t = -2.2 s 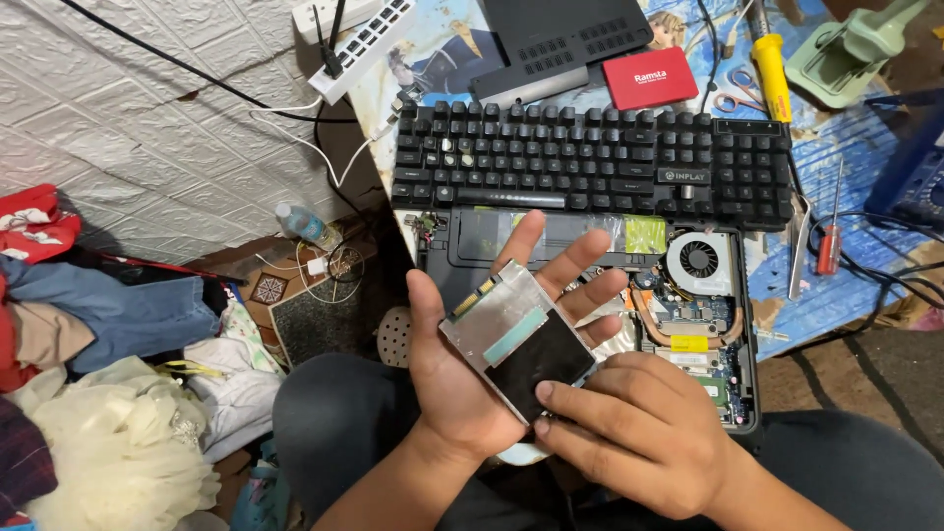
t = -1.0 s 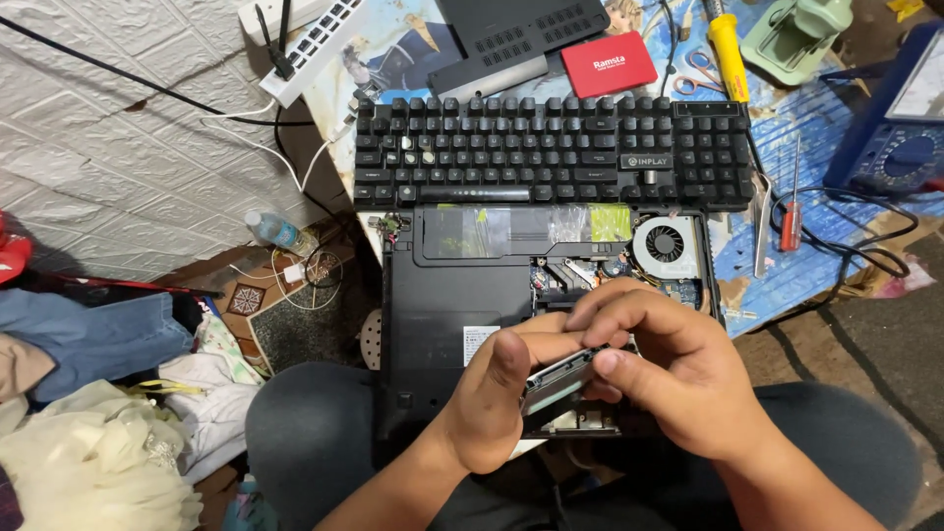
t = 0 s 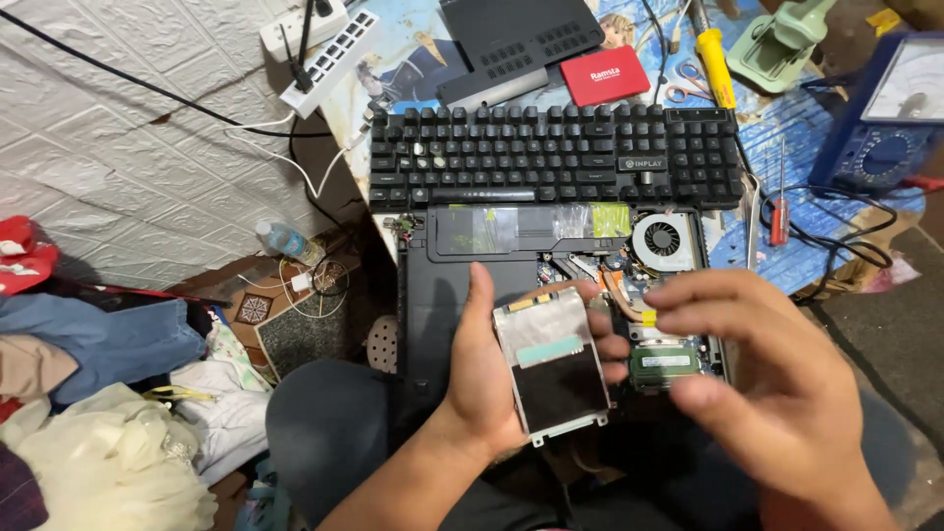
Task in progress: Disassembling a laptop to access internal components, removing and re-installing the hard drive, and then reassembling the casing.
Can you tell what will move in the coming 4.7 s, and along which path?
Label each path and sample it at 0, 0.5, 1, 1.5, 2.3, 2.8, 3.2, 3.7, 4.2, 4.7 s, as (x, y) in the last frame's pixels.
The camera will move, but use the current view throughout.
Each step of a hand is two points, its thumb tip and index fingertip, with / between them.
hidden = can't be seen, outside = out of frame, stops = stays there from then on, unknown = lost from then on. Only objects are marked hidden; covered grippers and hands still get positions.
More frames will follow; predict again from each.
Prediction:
hard drive in silver metal caddy: (552, 364) (578, 431) (666, 475) (596, 379) (590, 370) (585, 366) (585, 364) (580, 354) stops
left hand: (474, 265)/(593, 290) (508, 324)/(606, 348) (581, 398)/(680, 441) (533, 459)/(538, 424) (548, 409)/(537, 366) (549, 410)/(542, 375) (585, 455)/(543, 375) (572, 431)/(543, 374) (576, 429)/(550, 379) (571, 424)/(550, 363)
right hand: (680, 382)/(666, 329) (613, 510)/(615, 484) outside/(709, 503) (616, 432)/(619, 409) (615, 427)/(615, 406) (607, 422)/(604, 402) (602, 421)/(607, 401) (586, 410)/(598, 390) (595, 414)/(597, 394) (592, 418)/(594, 397)

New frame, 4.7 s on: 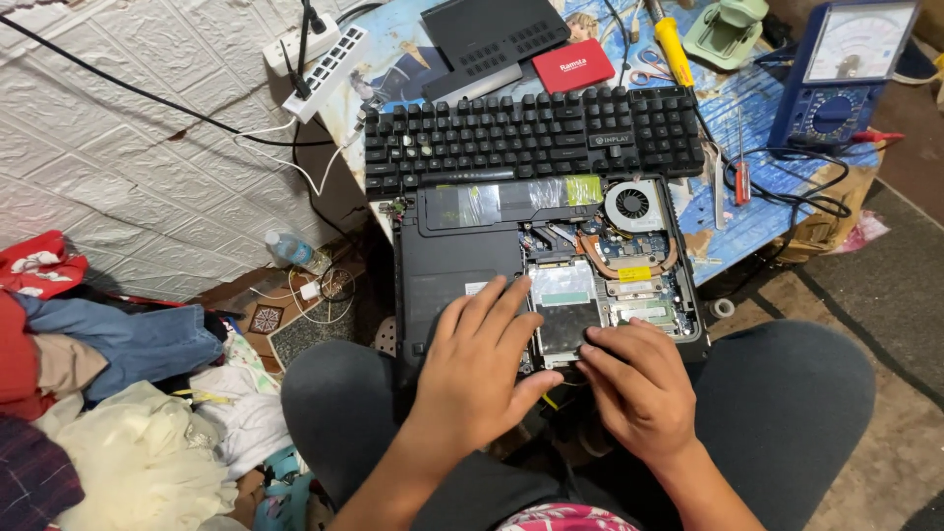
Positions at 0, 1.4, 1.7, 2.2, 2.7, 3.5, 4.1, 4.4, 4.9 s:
left hand: (560, 372)/(539, 320) (560, 370)/(543, 297) (558, 370)/(545, 296) (558, 365)/(545, 294) (560, 369)/(545, 293) (568, 362)/(547, 261) (566, 357)/(549, 278) (569, 357)/(548, 279) (569, 356)/(536, 259)
right hand: (581, 369)/(581, 348) (577, 366)/(574, 296) (579, 368)/(572, 289) (590, 368)/(570, 288) (591, 374)/(571, 291) (581, 361)/(572, 257) (583, 359)/(584, 241) (582, 359)/(581, 246) (582, 364)/(579, 256)

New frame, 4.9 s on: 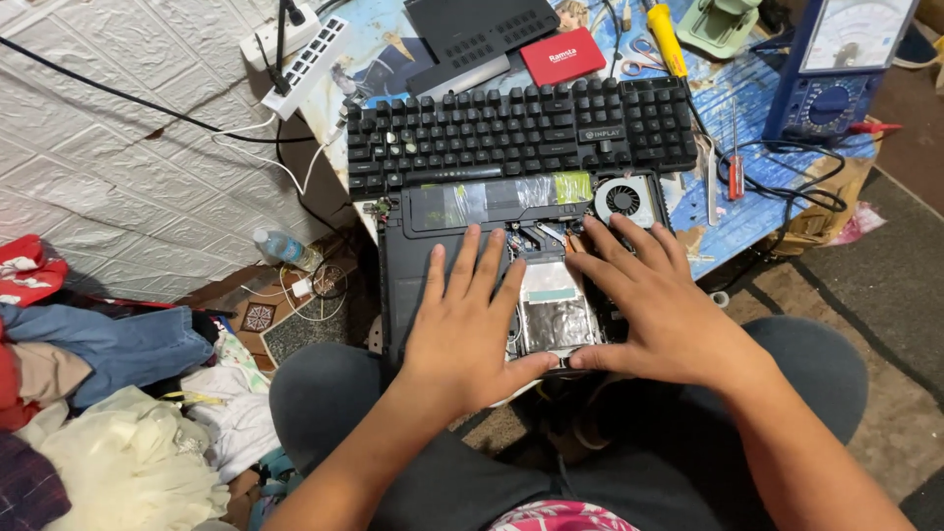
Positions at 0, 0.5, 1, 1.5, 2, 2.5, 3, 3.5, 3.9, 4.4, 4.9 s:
small red-handled screwdriver: (735, 156) (735, 156) (735, 156) (735, 156) (735, 156) (735, 156) (735, 156) (735, 156) (735, 156) (737, 155) (768, 187)
left hand: (558, 359)/(524, 260) (560, 361)/(535, 291) (561, 359)/(535, 291) (563, 361)/(534, 292) (562, 359)/(535, 290) (561, 360)/(536, 290) (562, 363)/(543, 297) (562, 363)/(546, 302) (562, 363)/(545, 303) (566, 361)/(548, 301) (566, 365)/(553, 314)
right hand: (572, 367)/(568, 257) (713, 240)/(711, 227) (708, 208)/(708, 198) (701, 206)/(701, 199) (593, 364)/(591, 351) (587, 366)/(583, 353) (591, 366)/(593, 356) (592, 367)/(592, 356) (629, 354)/(635, 346) (727, 173)/(752, 154) (788, 213)/(773, 193)

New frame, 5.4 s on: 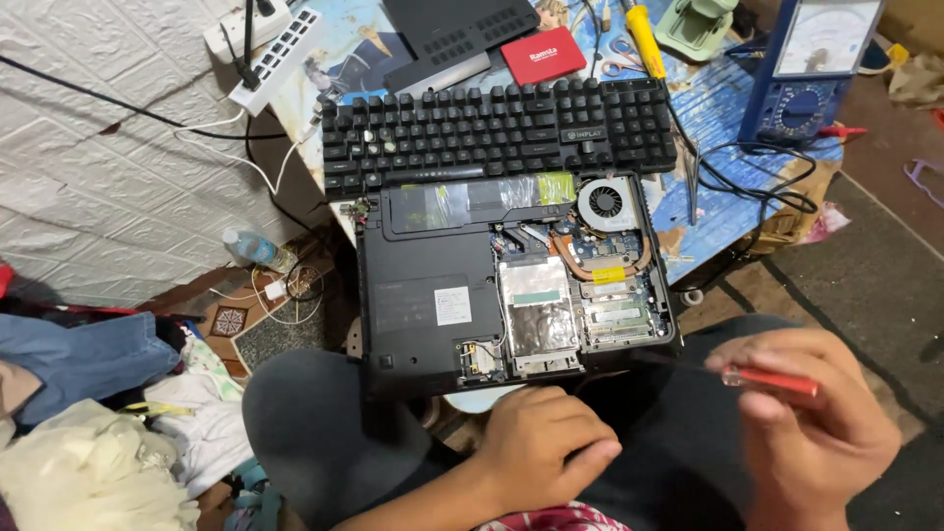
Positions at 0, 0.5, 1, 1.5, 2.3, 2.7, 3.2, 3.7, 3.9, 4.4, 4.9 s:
small red-handled screwdriver: (729, 375) (669, 383) (658, 371) (654, 369) (657, 367) (651, 365) (625, 362) (613, 357) (611, 360) (602, 363) (596, 365)
left hand: (615, 440)/(614, 446) (594, 406)/(612, 385) (592, 405)/(611, 384) (591, 405)/(610, 384) (590, 404)/(610, 384) (590, 405)/(611, 385) (589, 407)/(611, 384) (589, 408)/(611, 385) (589, 408)/(614, 386) (591, 405)/(611, 385) (588, 407)/(602, 408)
right hand: (745, 389)/(753, 353) (697, 401)/(729, 378) (690, 388)/(707, 356) (688, 387)/(706, 355) (689, 386)/(707, 351) (681, 381)/(702, 348) (644, 375)/(666, 341) (618, 369)/(650, 328) (608, 375)/(633, 337) (637, 373)/(615, 339) (614, 387)/(608, 348)

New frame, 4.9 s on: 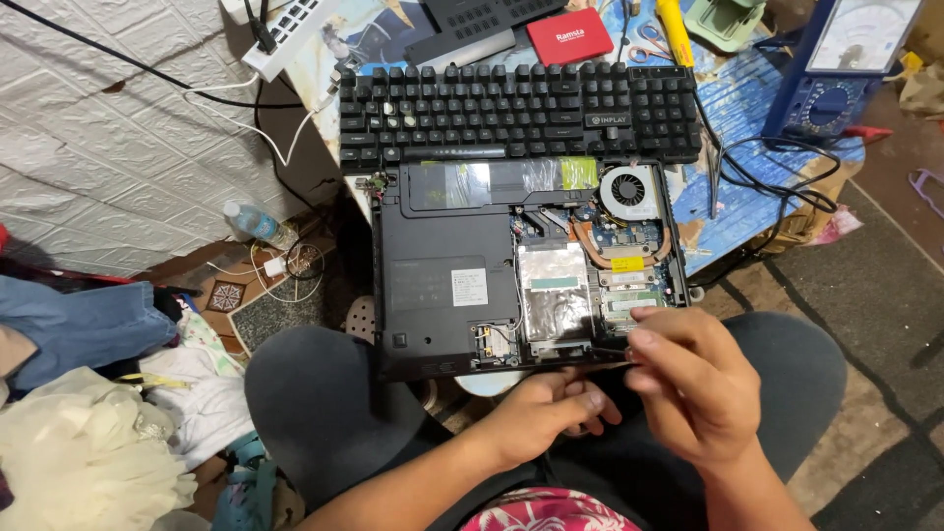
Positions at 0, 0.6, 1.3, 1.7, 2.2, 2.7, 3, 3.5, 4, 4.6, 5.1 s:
small red-handled screwdriver: (630, 353) (624, 353) (628, 353) (633, 338) (625, 356) (633, 351) (634, 346) (609, 348) (606, 341) (622, 340) (623, 343)
left hand: (599, 397)/(612, 399) (600, 400)/(615, 403) (599, 405)/(623, 379) (601, 401)/(625, 377) (600, 407)/(625, 376) (602, 409)/(628, 377) (603, 408)/(625, 385) (605, 387)/(627, 406) (606, 351)/(637, 367) (597, 353)/(638, 373) (621, 381)/(633, 391)
right hand: (639, 376)/(636, 337) (635, 368)/(632, 329) (631, 374)/(633, 328) (650, 379)/(635, 303) (633, 368)/(634, 341) (660, 362)/(638, 326) (662, 370)/(640, 316) (634, 366)/(629, 336) (626, 362)/(628, 326) (624, 353)/(622, 312) (623, 355)/(630, 322)

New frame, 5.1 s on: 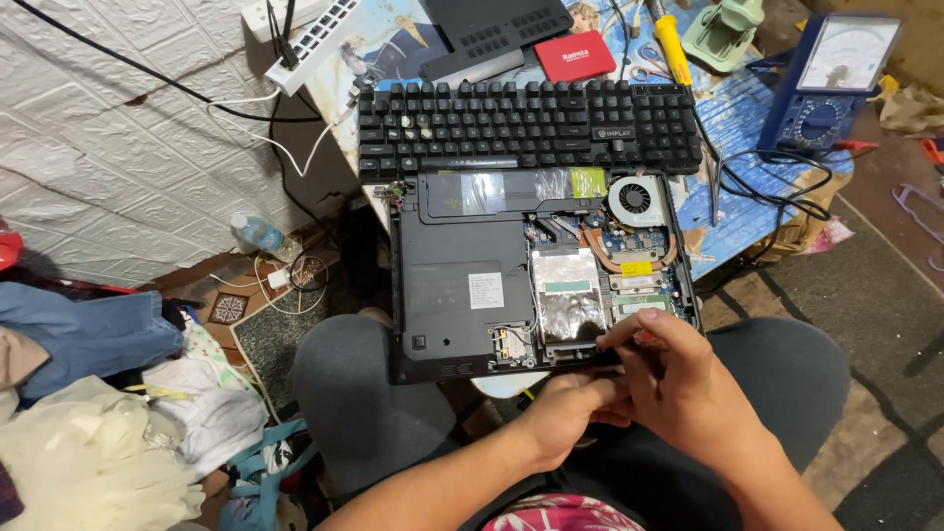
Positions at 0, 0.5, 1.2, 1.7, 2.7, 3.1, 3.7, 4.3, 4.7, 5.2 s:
small red-handled screwdriver: (634, 339) (635, 341) (713, 324) (734, 208) (721, 205) stops
left hand: (628, 382)/(640, 392) (623, 386)/(638, 392) (625, 373)/(646, 379) (639, 411)/(633, 346) (581, 357)/(568, 232) (584, 354)/(561, 231) (592, 352)/(569, 255) (589, 351)/(567, 254) (585, 353)/(569, 239) (585, 350)/(575, 265)
right hand: (632, 354)/(640, 319) (631, 351)/(637, 323) (680, 328)/(757, 286) (732, 246)/(737, 192) (639, 312)/(649, 256) (587, 360)/(596, 241) (586, 360)/(593, 231) (585, 361)/(595, 236) (586, 358)/(596, 240) (736, 319)/(753, 290)

